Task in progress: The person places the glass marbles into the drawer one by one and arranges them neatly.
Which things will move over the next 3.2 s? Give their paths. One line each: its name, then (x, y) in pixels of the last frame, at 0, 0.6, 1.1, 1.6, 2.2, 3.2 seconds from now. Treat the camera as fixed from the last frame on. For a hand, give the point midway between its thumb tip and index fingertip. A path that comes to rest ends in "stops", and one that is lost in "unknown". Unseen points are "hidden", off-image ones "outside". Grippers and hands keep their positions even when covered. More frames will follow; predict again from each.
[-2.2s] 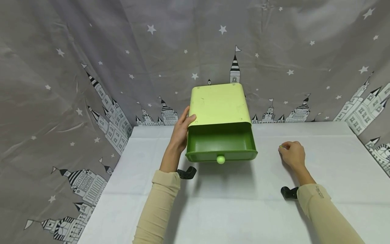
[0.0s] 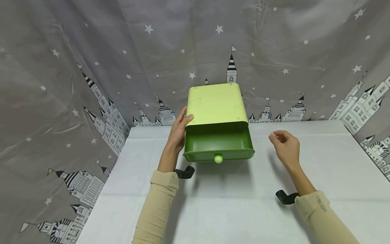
small glass marble: (272, 134) (256, 131) (240, 135) (229, 136) hidden hidden
green plastic drawer with round knob: (219, 144) (219, 144) (219, 144) (219, 144) (219, 144) (218, 133)
right hand: (264, 134) (249, 133) (232, 137) (220, 139) (224, 140) (229, 119)

